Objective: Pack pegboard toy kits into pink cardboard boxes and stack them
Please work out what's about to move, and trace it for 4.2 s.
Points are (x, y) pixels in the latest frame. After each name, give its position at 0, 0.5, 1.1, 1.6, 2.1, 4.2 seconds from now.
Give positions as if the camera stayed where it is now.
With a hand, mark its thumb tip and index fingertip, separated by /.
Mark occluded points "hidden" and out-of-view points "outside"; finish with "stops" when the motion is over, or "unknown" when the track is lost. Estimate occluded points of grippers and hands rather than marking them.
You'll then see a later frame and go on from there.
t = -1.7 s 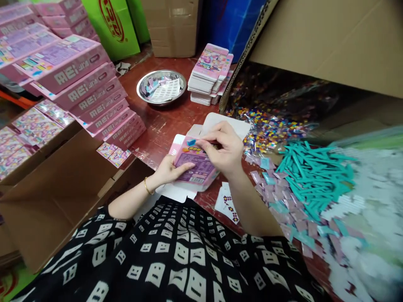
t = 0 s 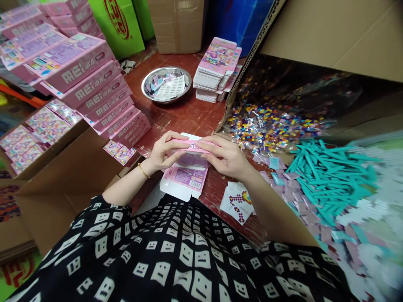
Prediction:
small pink box: (192, 153) (193, 152) (193, 144) (198, 162) (215, 187) (205, 171)
left hand: (184, 152)/(188, 147) (186, 153)/(183, 144) (175, 153)/(164, 142) (191, 187)/(187, 165) (197, 184)/(186, 171) (194, 186)/(183, 165)
right hand: (202, 155)/(192, 145) (206, 156)/(194, 144) (211, 170)/(227, 139) (267, 206)/(244, 193) (231, 171)/(218, 175) (299, 157)/(296, 162)

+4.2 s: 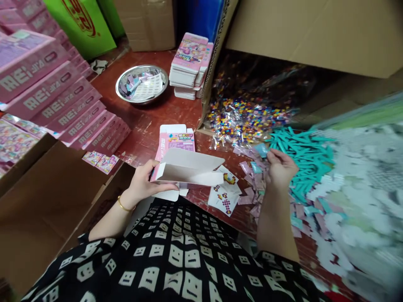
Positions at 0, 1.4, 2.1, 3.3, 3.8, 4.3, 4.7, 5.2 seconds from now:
small pink box: (186, 172) (167, 164) stops
bag of colorful beads: hidden (228, 147) (200, 189) (212, 186) (229, 195) (220, 194) (224, 194) hidden
white pattern card: hidden hidden (309, 172) (349, 181) (226, 174) (220, 171) (216, 172) (199, 118)
teal plastic tool: hidden hidden hidden hidden hidden (302, 170) (221, 183) (190, 127)
left hand: (175, 188)/(163, 168) (221, 157)/(225, 147) (208, 198)/(202, 184) (212, 183)/(216, 183) (234, 188)/(228, 181) (225, 182)/(219, 175) (224, 184)/(218, 172) (176, 161)/(160, 142)
right hand: (271, 146)/(269, 151) (238, 151)/(239, 140) (323, 178)/(327, 179) (342, 176)/(356, 174) (241, 170)/(242, 159) (291, 166)/(289, 160) (232, 169)/(232, 163) (199, 119)/(204, 114)

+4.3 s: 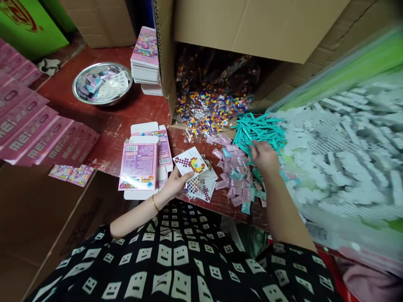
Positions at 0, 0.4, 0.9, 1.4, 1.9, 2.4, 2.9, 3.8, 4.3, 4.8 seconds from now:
small pink box: (139, 165) (139, 165) (139, 167) (139, 173) (135, 153) (127, 158) (123, 159) (90, 152) (84, 159) (86, 158)
small pink box: (162, 148) (162, 148) (162, 148) (162, 148) (162, 148) (162, 148) (162, 148) (150, 152) (153, 152) (153, 152)
white pattern card: (190, 163) (187, 164) (165, 114) (134, 142) hidden hidden hidden hidden hidden hidden
teal plastic tool: (259, 148) (192, 174) (158, 124) (141, 146) hidden hidden hidden hidden hidden hidden
left hand: (195, 172)/(190, 166) (194, 174)/(189, 164) (147, 161)/(128, 144) (139, 163)/(128, 152) (141, 165)/(110, 147) (131, 172)/(115, 163) (129, 170)/(129, 162) (81, 150)/(83, 146) (116, 154)/(118, 146) (151, 167)/(126, 145)
right hand: (251, 147)/(249, 142) (198, 159)/(199, 153) (163, 115)/(170, 110) (138, 136)/(136, 129) (155, 156)/(154, 131) (149, 165)/(143, 154) (145, 160)/(132, 157) (160, 163)/(155, 154) (156, 159)/(154, 157) (142, 135)/(148, 133)

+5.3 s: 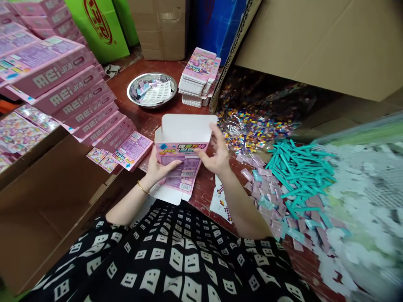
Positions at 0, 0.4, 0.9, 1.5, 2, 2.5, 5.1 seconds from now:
small pink box: (183, 153) (180, 154) (177, 161) (174, 161) (175, 159) (191, 170) (173, 167)
left hand: (179, 162)/(168, 144) (174, 153)/(163, 150) (171, 166)/(172, 158) (170, 168)/(165, 160) (170, 162)/(157, 153) unknown
right hand: (195, 150)/(210, 123) (186, 157)/(189, 150) (184, 170)/(179, 157) (182, 169)/(173, 158) (180, 172)/(183, 146) (226, 180)/(208, 174) (340, 179)/(364, 185)

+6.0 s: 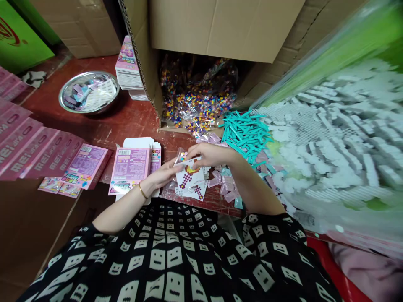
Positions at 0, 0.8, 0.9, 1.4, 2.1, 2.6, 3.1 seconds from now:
small pink box: (130, 169) (130, 169) (130, 169) (130, 169) (130, 169) (130, 173) (132, 178)
bag of colorful beads: (182, 159) (181, 173) (179, 174) (180, 173) hidden hidden hidden
white pattern card: (191, 165) (175, 159) (173, 162) (174, 160) (164, 162) (140, 132) (122, 146)
white plastic pegboard: hidden (183, 147) (182, 150) (182, 149) (175, 147) (153, 131) (135, 141)
teal plastic tool: hidden hidden hidden (259, 140) (167, 154) (135, 134) (125, 142)
left hand: (183, 167)/(189, 163) (182, 165)/(178, 156) (180, 166)/(177, 156) (180, 166)/(177, 159) (170, 163)/(171, 153) (130, 158)/(120, 149) (130, 165)/(120, 156)
right hand: (190, 169)/(184, 168) (219, 145)/(222, 141) (231, 147)/(230, 142) (249, 137)/(247, 136) (173, 154)/(179, 137) (139, 126)/(145, 122) (114, 150)/(119, 141)

